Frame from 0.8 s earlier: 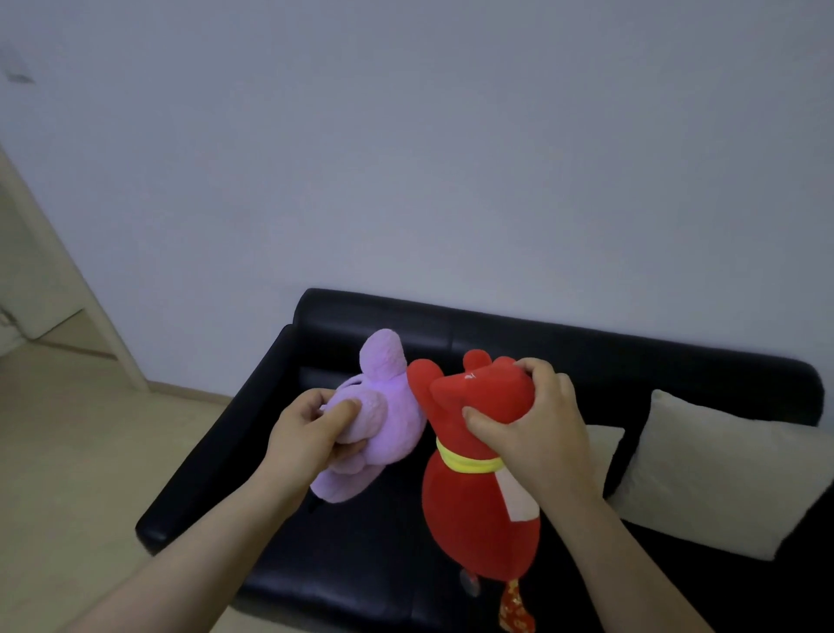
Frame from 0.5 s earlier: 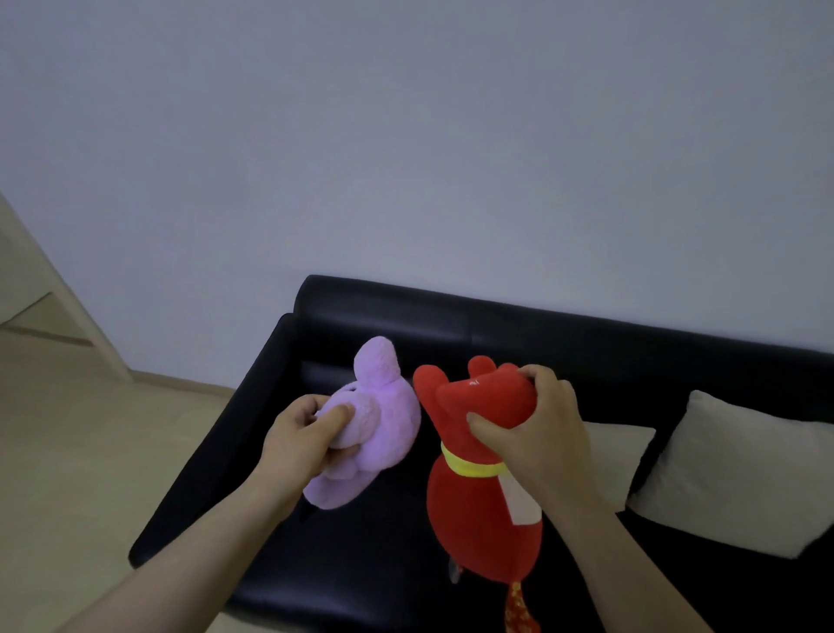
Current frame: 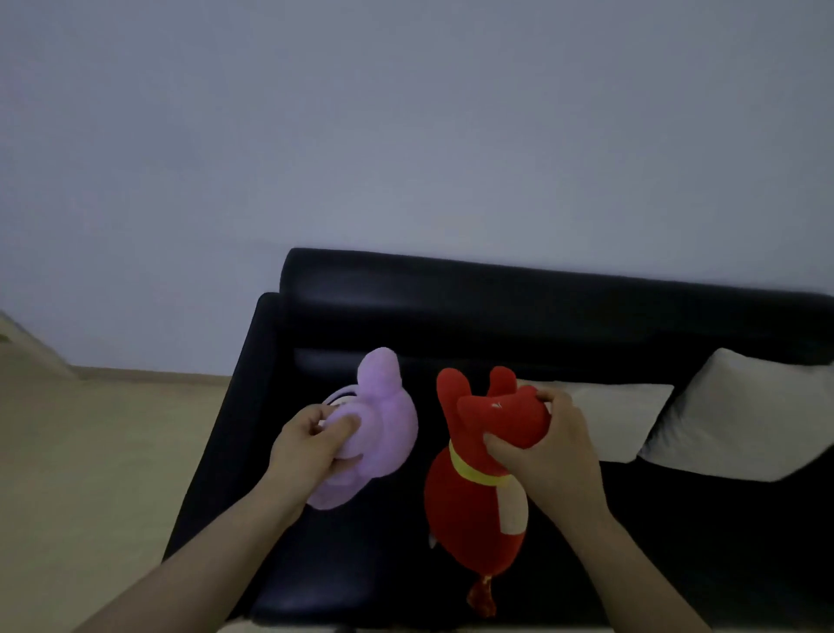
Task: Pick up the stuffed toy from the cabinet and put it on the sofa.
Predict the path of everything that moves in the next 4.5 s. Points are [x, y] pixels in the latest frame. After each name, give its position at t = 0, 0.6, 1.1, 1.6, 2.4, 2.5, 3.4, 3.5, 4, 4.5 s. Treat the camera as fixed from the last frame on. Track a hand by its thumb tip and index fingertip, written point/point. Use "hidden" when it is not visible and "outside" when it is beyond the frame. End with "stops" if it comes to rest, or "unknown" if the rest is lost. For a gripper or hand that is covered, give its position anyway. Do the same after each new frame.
purple plush doll: [366, 432] [384, 392] [376, 404] [360, 450] [355, 468] [354, 470] [358, 476] [357, 463] [341, 431] [337, 434]
red plush toy with yellow scarf: [478, 478] [464, 426] [443, 424] [439, 443] [462, 476] [462, 477] [455, 473] [435, 454] [394, 408] [394, 416]
left hand: [354, 418]/[350, 426] [378, 390]/[373, 391] [367, 428]/[370, 415] [344, 482]/[351, 468] [349, 460]/[344, 429] [353, 460]/[347, 427] [359, 452]/[348, 438] [352, 446]/[343, 430] [339, 419]/[333, 405] [332, 434]/[327, 408]
right hand: [482, 438]/[532, 388] [464, 405]/[502, 376] [462, 417]/[492, 405] [461, 452]/[484, 449] [408, 487]/[448, 445] [409, 486]/[448, 444] [438, 475]/[455, 440] [435, 460]/[444, 424] [394, 427]/[416, 400] [379, 422]/[406, 391]

